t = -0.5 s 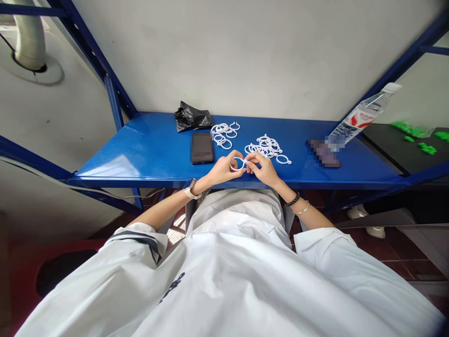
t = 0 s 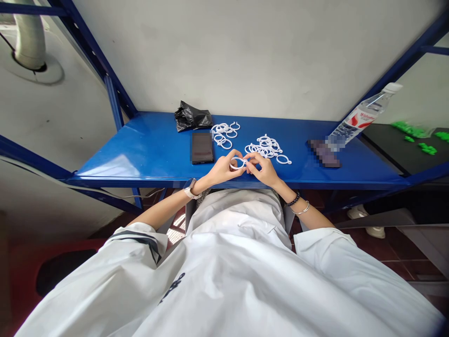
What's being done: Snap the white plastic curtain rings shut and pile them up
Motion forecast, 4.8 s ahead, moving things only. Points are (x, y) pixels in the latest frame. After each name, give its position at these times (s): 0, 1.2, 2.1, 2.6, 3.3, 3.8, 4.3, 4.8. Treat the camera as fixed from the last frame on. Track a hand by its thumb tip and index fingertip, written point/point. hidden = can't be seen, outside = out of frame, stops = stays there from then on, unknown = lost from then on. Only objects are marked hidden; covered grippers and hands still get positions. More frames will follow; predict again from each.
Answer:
left hand: (246, 169)/(242, 160) (247, 168)/(241, 159) (248, 168)/(242, 159) (247, 169)/(244, 160) (249, 170)/(244, 163) (247, 168)/(243, 160) (249, 167)/(242, 162) (248, 166)/(239, 171)

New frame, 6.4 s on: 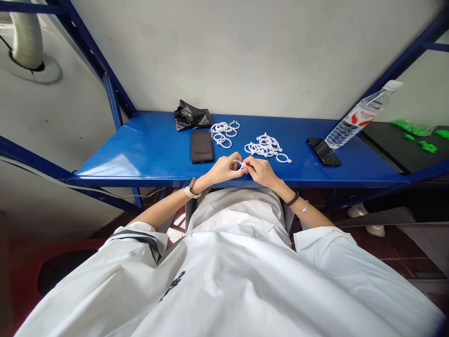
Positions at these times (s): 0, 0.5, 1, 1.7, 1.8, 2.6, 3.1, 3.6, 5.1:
white plastic curtain ring: (236, 166) (236, 166) (236, 166) (239, 166) (241, 166) (246, 162) (243, 164) stops
left hand: (247, 170)/(240, 165) (248, 170)/(239, 166) (247, 170)/(239, 165) (245, 165)/(240, 165) stops
right hand: (243, 165)/(242, 167) (243, 166)/(243, 168) (243, 166)/(243, 168) (245, 160)/(242, 158) (245, 160)/(242, 158) (249, 158)/(249, 163) (246, 161)/(247, 166) stops

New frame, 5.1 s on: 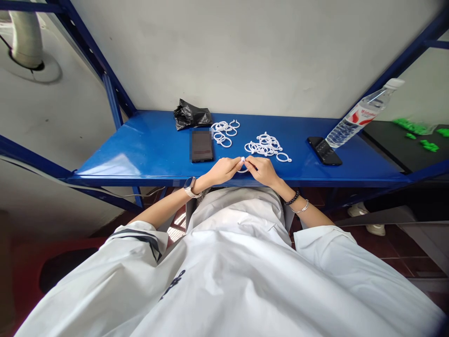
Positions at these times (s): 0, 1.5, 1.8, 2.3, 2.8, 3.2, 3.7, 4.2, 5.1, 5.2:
left hand: (245, 161)/(235, 171) (244, 163)/(234, 172) (245, 160)/(236, 170) (243, 154)/(239, 165) (247, 162)/(241, 173) (248, 166)/(241, 176) (248, 165)/(243, 172) (247, 164)/(244, 165) (248, 166)/(246, 158) (248, 166)/(245, 159)

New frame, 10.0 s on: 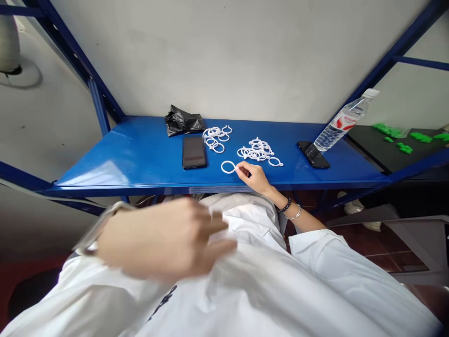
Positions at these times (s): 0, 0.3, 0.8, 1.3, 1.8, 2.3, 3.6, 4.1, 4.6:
left hand: (229, 229)/(226, 222) (235, 179)/(235, 156) (235, 177)/(235, 165) (234, 173)/(232, 160) (234, 174)/(230, 163) (234, 176)/(229, 164) (236, 180)/(228, 166) (237, 181)/(225, 168) (237, 181)/(225, 169)

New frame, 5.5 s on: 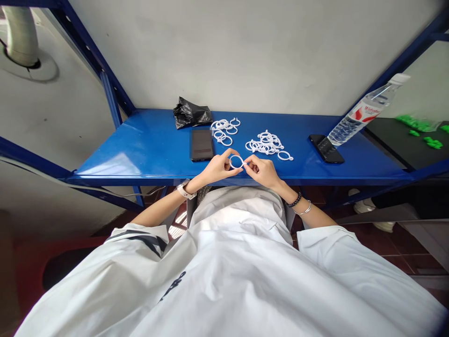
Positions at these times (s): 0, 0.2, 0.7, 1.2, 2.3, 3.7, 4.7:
white plastic curtain ring: (236, 161) (262, 145) hidden hidden hidden hidden hidden
white plastic curtain ring: (227, 140) (227, 140) (227, 140) (223, 140) (241, 161) (245, 162) (255, 161)
left hand: (244, 170)/(239, 158) (240, 162)/(239, 155) (237, 159)/(239, 150) (236, 158)/(234, 146) (241, 167)/(244, 166) (240, 166)/(246, 160) (241, 169)/(253, 152)
right hand: (244, 164)/(244, 166) (263, 148)/(264, 148) (265, 152)/(261, 151) (263, 155)/(261, 158) (261, 155)/(259, 159) (251, 163)/(252, 163) (257, 155)/(256, 151)

